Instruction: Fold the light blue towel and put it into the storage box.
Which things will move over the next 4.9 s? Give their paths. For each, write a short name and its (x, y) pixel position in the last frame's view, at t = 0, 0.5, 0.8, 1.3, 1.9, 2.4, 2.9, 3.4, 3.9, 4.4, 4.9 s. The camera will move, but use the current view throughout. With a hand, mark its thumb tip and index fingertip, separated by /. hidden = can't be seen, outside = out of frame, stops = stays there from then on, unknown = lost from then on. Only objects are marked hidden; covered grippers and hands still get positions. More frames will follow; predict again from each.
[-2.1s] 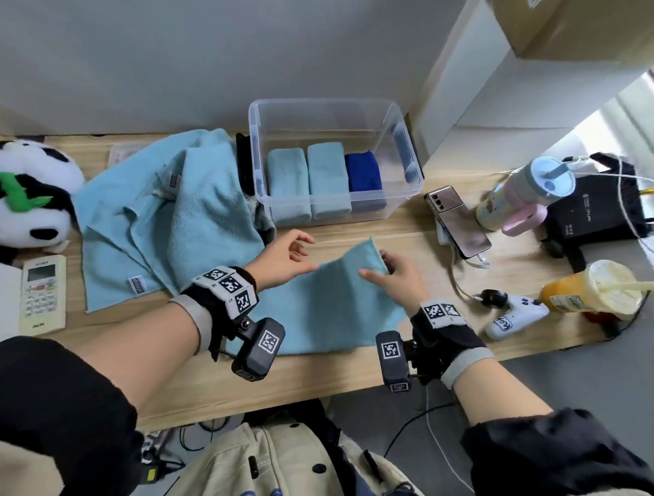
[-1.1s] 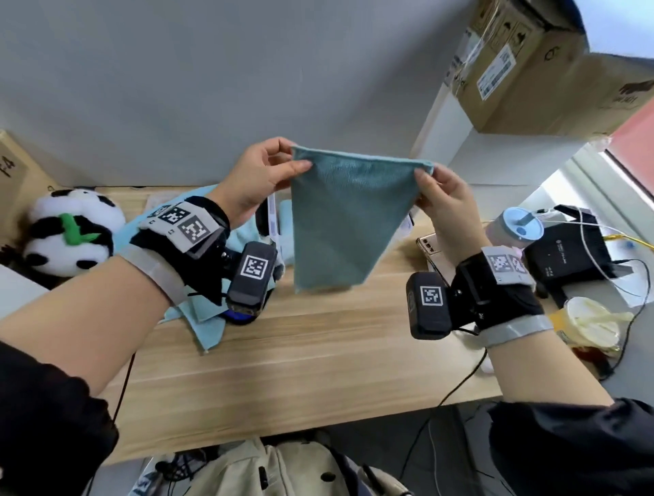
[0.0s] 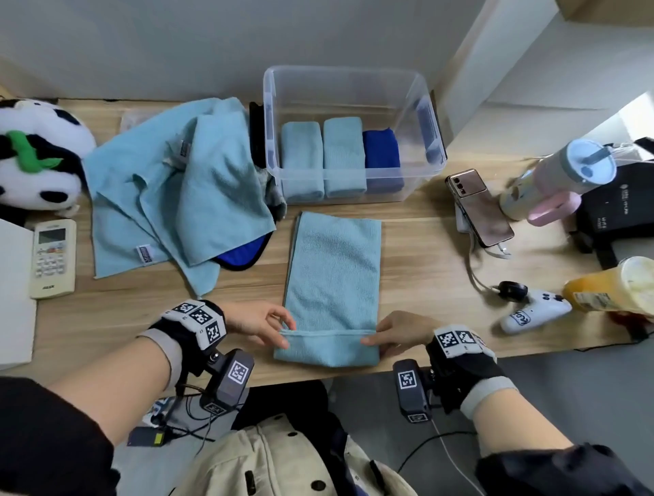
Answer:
light blue towel: (332, 291) (330, 305) (332, 305) (330, 302) (333, 304) (334, 300) (335, 301) (333, 303) (334, 305) (337, 281) (330, 277)
left hand: (286, 346)/(294, 332) (299, 273)/(303, 274) (298, 232)/(296, 226) (301, 231)/(296, 234) (304, 261)/(292, 262) (299, 290)/(288, 286) (286, 376)/(270, 380) (285, 391)/(270, 399) (300, 361)/(295, 368) (322, 300)/(306, 295) (301, 292)/(299, 290)
right hand: (358, 340)/(369, 348) (365, 281)/(369, 291) (382, 243)/(382, 254) (366, 240)/(379, 244) (367, 260)/(378, 264) (373, 272)/(383, 277) (363, 340)/(380, 355) (366, 344)/(385, 358) (346, 343)/(362, 346) (318, 331)/(328, 325) (344, 329)/(355, 325)

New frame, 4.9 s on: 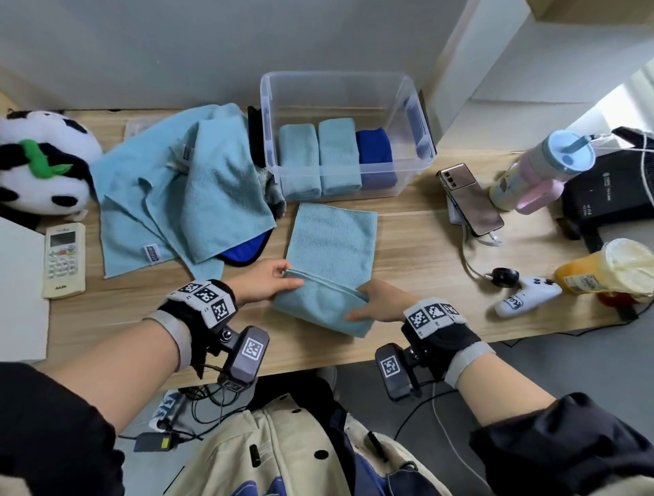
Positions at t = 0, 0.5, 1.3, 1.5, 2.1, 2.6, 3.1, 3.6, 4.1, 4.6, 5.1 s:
light blue towel: (329, 268) (329, 271) (327, 269) (326, 264) (330, 252) (331, 251) (325, 258) (329, 260) (324, 268) (316, 277) (314, 263)
left hand: (302, 282)/(300, 282) (291, 299)/(280, 301) (288, 302)/(277, 294) (292, 282)/(277, 278) (297, 261)/(291, 261) (298, 259)/(291, 264) (307, 260)/(296, 241) (310, 252)/(293, 249) (297, 255)/(278, 246) (303, 262)/(290, 267) (312, 265)/(307, 248)
right hand: (345, 317)/(355, 313) (353, 296)/(360, 302) (340, 329)/(339, 315) (337, 314)/(338, 310) (360, 270)/(364, 266) (368, 265)/(376, 248) (344, 284)/(331, 266) (353, 259)/(364, 257) (353, 260)/(369, 244) (323, 285)/(344, 295) (318, 258)/(330, 267)

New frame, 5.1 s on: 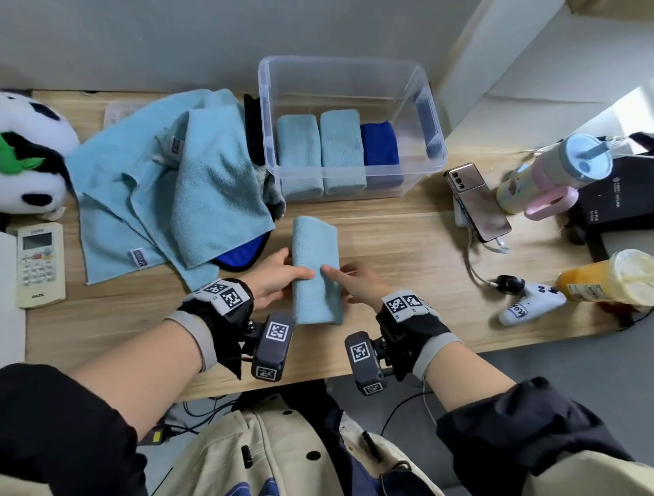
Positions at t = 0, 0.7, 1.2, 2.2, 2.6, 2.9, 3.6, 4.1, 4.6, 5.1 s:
light blue towel: (316, 270) (330, 128) (305, 131) (299, 139) stops
light blue towel: (217, 179) (217, 179) (217, 179) (217, 179) (210, 184) (204, 182) (305, 153) (364, 215) (325, 217) (354, 182)
left hand: (316, 275)/(310, 254) (257, 137)/(258, 124) (271, 130)/(260, 118) (179, 178)/(189, 170) (168, 240)/(161, 230) (155, 223)/(155, 212) (276, 225)/(268, 143) (342, 199)/(345, 203) (228, 96)/(246, 94) (216, 128)/(240, 134)
right hand: (321, 266)/(332, 274) (344, 132)/(336, 112) (329, 128)/(328, 132) (267, 149)/(259, 162) (246, 212)/(261, 196) (222, 196)/(219, 192) (343, 78)/(328, 79) (405, 141)/(377, 161) (422, 211)/(413, 210) (488, 180)/(475, 189)

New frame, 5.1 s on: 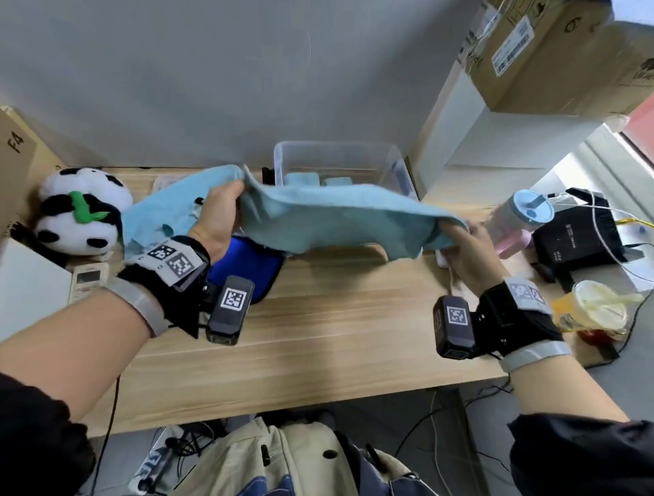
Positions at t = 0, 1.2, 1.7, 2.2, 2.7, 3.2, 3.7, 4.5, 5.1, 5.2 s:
light blue towel: (342, 218) (332, 315) (341, 311) (340, 310) (339, 305) (341, 289) (340, 285) (336, 301) stops
left hand: (246, 182)/(262, 185) (293, 328)/(303, 287) (303, 343)/(317, 290) (294, 344)/(293, 329) (272, 318)/(270, 314) (270, 254)/(267, 258) (275, 242)/(268, 247) (273, 293)/(276, 287) (354, 258)/(351, 256) (349, 251)/(348, 253)
right hand: (437, 213)/(430, 220) (361, 322)/(369, 283) (372, 322)/(384, 275) (352, 353)/(356, 344) (405, 351)/(414, 352) (405, 268)/(405, 276) (406, 262)/(408, 265) (394, 265)/(398, 264) (351, 269)/(355, 264) (354, 275)/(362, 270)

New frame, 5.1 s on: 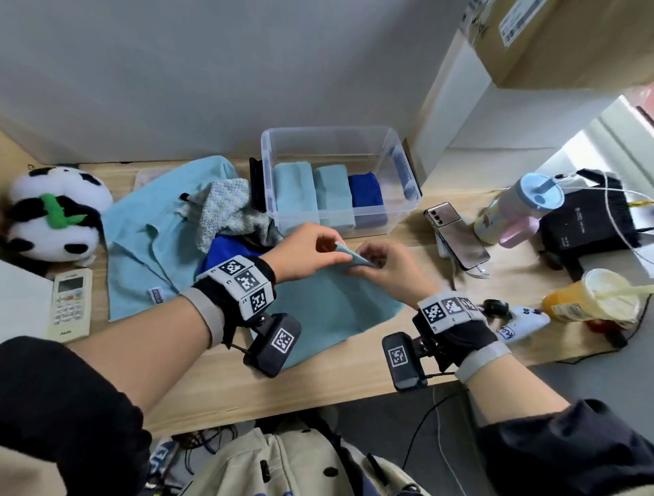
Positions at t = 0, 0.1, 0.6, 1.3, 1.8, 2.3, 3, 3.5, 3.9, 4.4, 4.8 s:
light blue towel: (329, 307) (329, 304) (329, 272) (330, 290) (322, 335) (324, 336) (324, 335) (327, 334) (336, 322) stops
left hand: (350, 259)/(346, 256) (343, 252)/(342, 254) (300, 205)/(308, 214) (290, 307)/(287, 310) (278, 373)/(276, 387) (291, 278)/(293, 277) (294, 278)/(288, 284) (299, 283)/(287, 296) (301, 285)/(298, 282) (302, 319)/(297, 327) (304, 343)/(289, 352)
right hand: (346, 270)/(351, 265) (350, 276)/(358, 271) (392, 235)/(393, 231) (379, 324)/(376, 319) (354, 361)/(358, 375) (359, 282)/(364, 288) (352, 275)/(366, 283) (360, 278)/(366, 286) (366, 266)/(376, 263) (359, 309)/(375, 298) (359, 316)/(378, 302)

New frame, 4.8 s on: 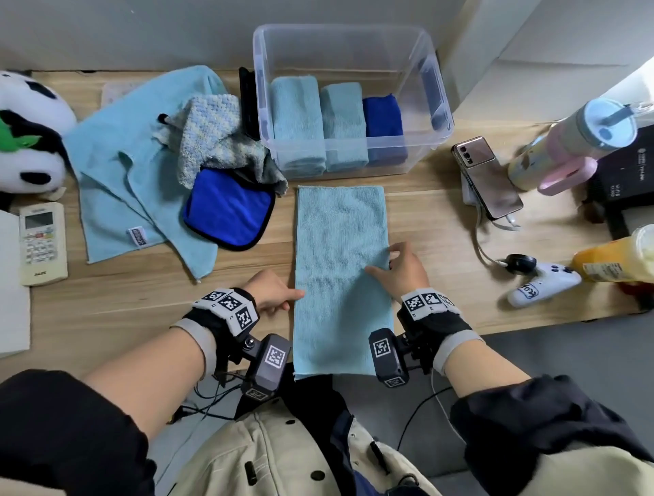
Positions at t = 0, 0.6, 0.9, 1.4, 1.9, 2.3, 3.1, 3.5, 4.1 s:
light blue towel: (340, 278) (340, 281) (336, 268) (335, 271) (336, 274) (336, 274) (333, 248) stops
left hand: (304, 293)/(288, 303) (305, 307)/(289, 315) (306, 284)/(296, 288) (305, 342)/(292, 349) (303, 355)/(286, 379) (304, 357)/(295, 368) (299, 281)/(295, 290) (294, 269)/(291, 278) (298, 250)/(298, 253)
right hand: (367, 266)/(389, 252) (366, 302)/(390, 310) (367, 284)/(389, 293) (363, 331)/(387, 340) (375, 346)/(391, 349) (378, 345)/(388, 346) (380, 275)/(383, 284) (381, 274)/(386, 278) (352, 298)/(350, 291)

